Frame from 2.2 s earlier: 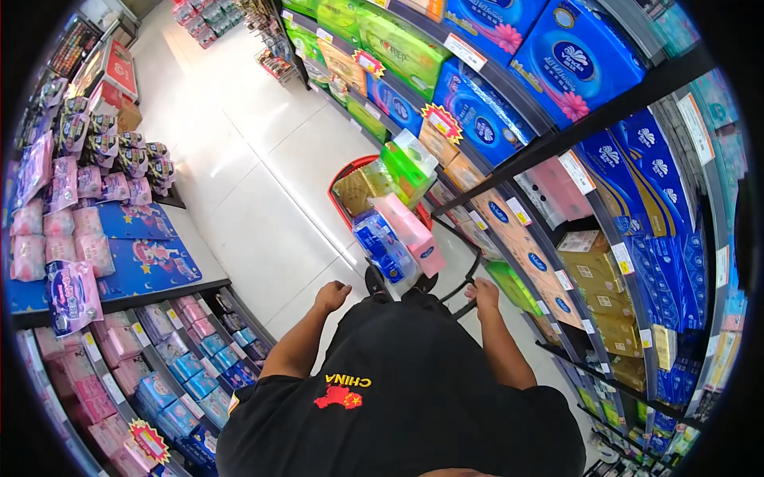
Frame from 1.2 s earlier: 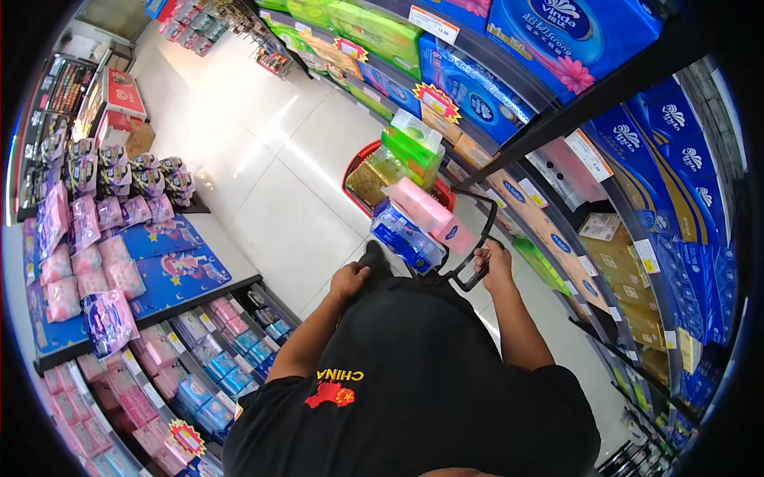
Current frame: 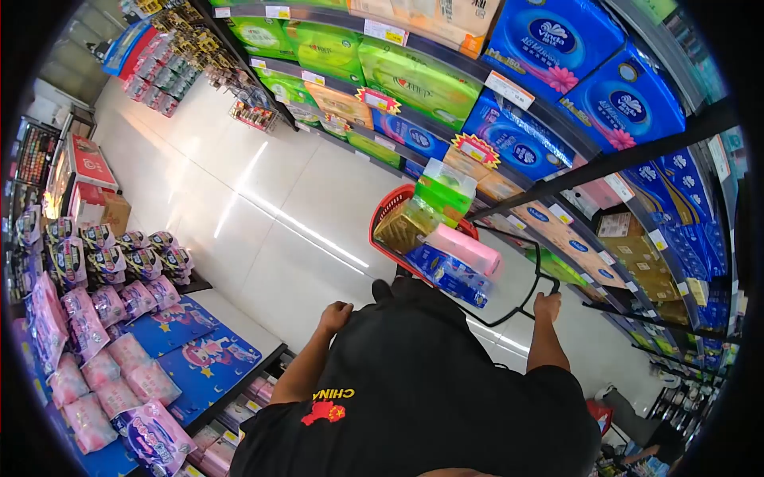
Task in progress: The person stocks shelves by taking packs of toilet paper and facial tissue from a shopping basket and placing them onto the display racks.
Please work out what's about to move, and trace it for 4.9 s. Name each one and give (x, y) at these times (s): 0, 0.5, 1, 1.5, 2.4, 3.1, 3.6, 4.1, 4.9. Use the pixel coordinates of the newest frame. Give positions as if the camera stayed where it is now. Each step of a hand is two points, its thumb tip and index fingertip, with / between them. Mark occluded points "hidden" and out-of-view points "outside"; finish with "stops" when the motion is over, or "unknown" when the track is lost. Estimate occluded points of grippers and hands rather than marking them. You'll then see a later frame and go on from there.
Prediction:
large green tissue multipack: (418, 86) (418, 86) (418, 86) (418, 86) (407, 101) (356, 164) (352, 220) (349, 199) (378, 114)
left hand: (350, 305)/(346, 308) (341, 257)/(338, 262) (318, 219)/(315, 221) (271, 201)/(270, 209) (284, 192)/(282, 199) (296, 165)/(293, 168) (283, 157)/(281, 160) (285, 148)/(283, 152) (304, 62)/(325, 86)
right hand: (543, 294)/(555, 296) (457, 214)/(458, 210) (426, 110)/(422, 111) (428, 56)/(418, 57) (379, 97)/(369, 105) (353, 150)/(338, 153) (342, 204)/(333, 202) (342, 182)/(334, 182) (309, 93)/(301, 103)

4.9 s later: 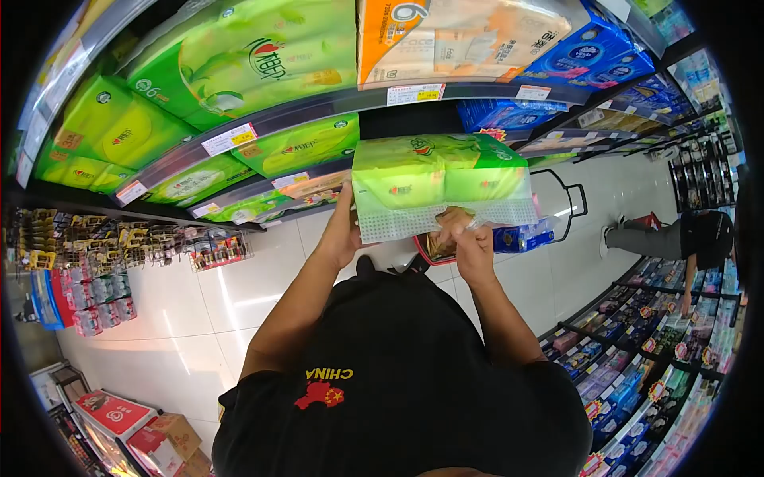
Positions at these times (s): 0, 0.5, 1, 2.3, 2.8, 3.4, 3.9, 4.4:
large green tissue multipack: (439, 179) (440, 167) (447, 150) (425, 122) (433, 122) stops
left hand: (345, 183)/(375, 190) (359, 159)/(388, 165) (389, 147)/(402, 150) (384, 121)/(379, 127) (397, 114)/(389, 117) (394, 116)/(389, 117) (395, 101)/(396, 104) (395, 103)/(392, 100)
right hand: (454, 226)/(446, 241) (454, 218)/(451, 230) (483, 195)/(480, 205) (472, 124)/(473, 113) (492, 114)/(498, 106) (491, 113)/(500, 103) (489, 115)/(495, 106) (436, 157)/(441, 141)

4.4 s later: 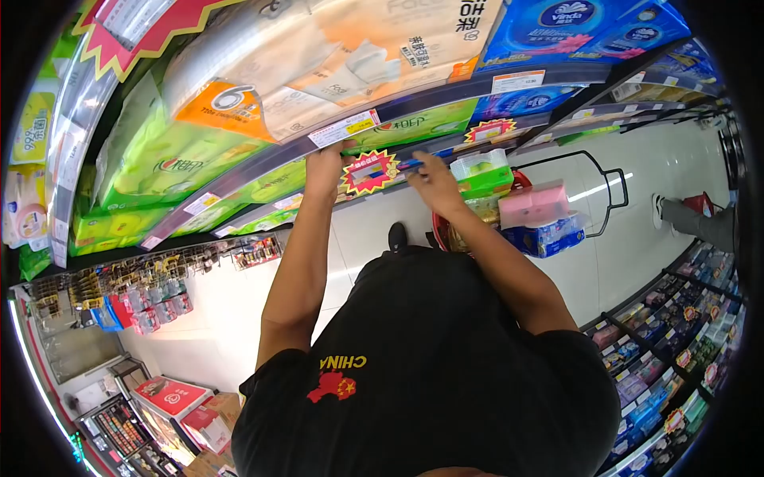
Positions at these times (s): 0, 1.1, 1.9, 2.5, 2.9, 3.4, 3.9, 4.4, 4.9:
left hand: (340, 133)/(343, 125) (343, 140)/(348, 135) (331, 127)/(334, 121) (330, 142)/(330, 131) (334, 166)/(328, 156) (381, 244)/(376, 244) (431, 246)/(425, 242) (404, 237)/(398, 237) (414, 239)/(410, 240)
right hand: (412, 174)/(420, 151) (385, 171)/(393, 147) (404, 172)/(404, 167) (483, 241)/(481, 240) (474, 233)/(472, 232) (495, 240)/(493, 239) (514, 246)/(512, 245) (512, 251)/(509, 250) (520, 260)/(518, 259)

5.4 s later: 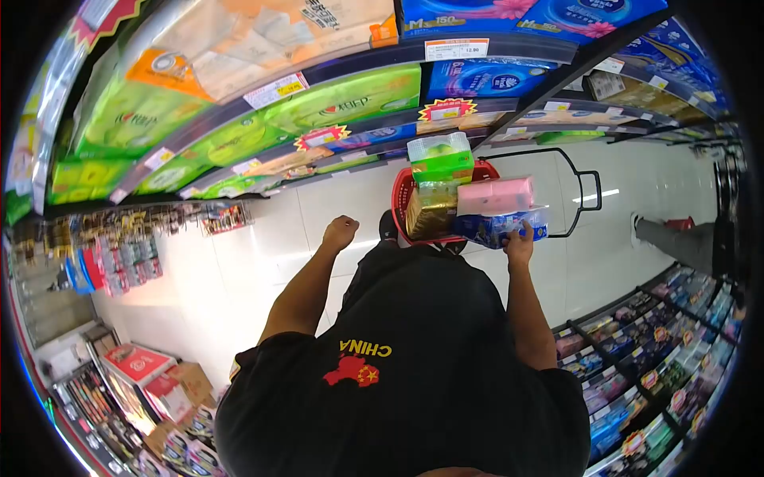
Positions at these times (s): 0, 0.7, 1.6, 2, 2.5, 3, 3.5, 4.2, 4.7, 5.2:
pink tissue multipack: (494, 197) (494, 197) (494, 197) (494, 197) (494, 197) (499, 195) (507, 193) (594, 191) (621, 163) (617, 126)
left hand: (357, 222)/(353, 226) (408, 267)/(402, 267) (456, 265)/(453, 265) (532, 222)/(528, 221) (511, 196)/(503, 195) (499, 210)/(489, 199) (515, 190)/(502, 195) (651, 190)/(644, 203) (685, 189)/(677, 201) (673, 167)/(673, 176)
right hand: (512, 229)/(521, 221) (530, 251)/(540, 237) (555, 261)/(552, 257) (592, 274)/(588, 272) (596, 283)/(593, 279) (610, 242)/(604, 242) (605, 234)/(600, 231) (618, 162)/(602, 171) (642, 139)/(627, 138) (641, 110)/(631, 105)

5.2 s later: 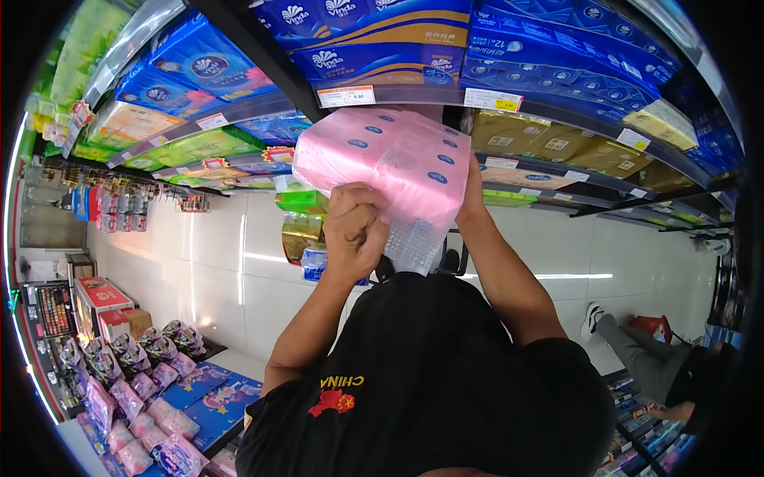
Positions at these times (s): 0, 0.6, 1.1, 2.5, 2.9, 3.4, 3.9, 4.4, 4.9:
pink tissue multipack: (384, 169) (387, 148) (390, 135) (392, 134) (399, 135) (395, 127) stops
left hand: (383, 219)/(371, 232) (409, 172)/(400, 167) (413, 153)/(410, 131) (334, 140)/(316, 120) (338, 139)/(332, 126) (334, 137)/(329, 126) (347, 146)/(349, 146) (352, 276)/(351, 278) (360, 271)/(358, 273)
right hand: (467, 149)/(442, 142) (458, 143)/(433, 136) (460, 142)/(433, 146) (452, 130)/(452, 135) (457, 144)/(453, 144) (448, 129)/(446, 133) (443, 122)/(442, 125) (464, 255)/(468, 262) (457, 241)/(462, 245)

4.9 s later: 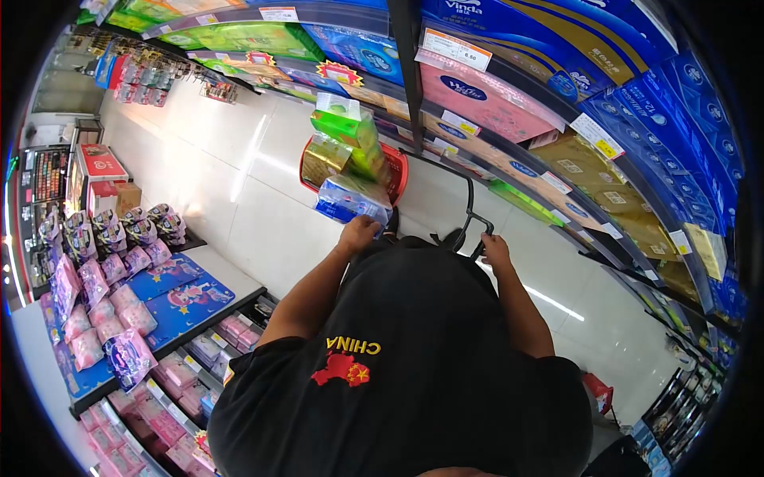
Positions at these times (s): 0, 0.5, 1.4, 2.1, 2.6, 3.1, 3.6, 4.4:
gold tissue pack: (325, 161) (325, 161) (312, 154) (312, 154) (281, 152) (468, 252) (578, 341) (654, 323)
left hand: (377, 225)/(373, 225) (335, 182)/(340, 189) (334, 149)/(333, 151) (325, 147)/(328, 154) (266, 159)/(274, 159) (430, 266)/(434, 262) (561, 400)/(559, 393) (639, 354)/(643, 346)
right hand: (482, 234)/(483, 239) (485, 246)/(484, 250) (436, 273)/(439, 277) (430, 264)/(432, 267) (444, 262)/(446, 262) (511, 288)/(497, 283) (573, 320)/(570, 307) (650, 329)/(651, 312)

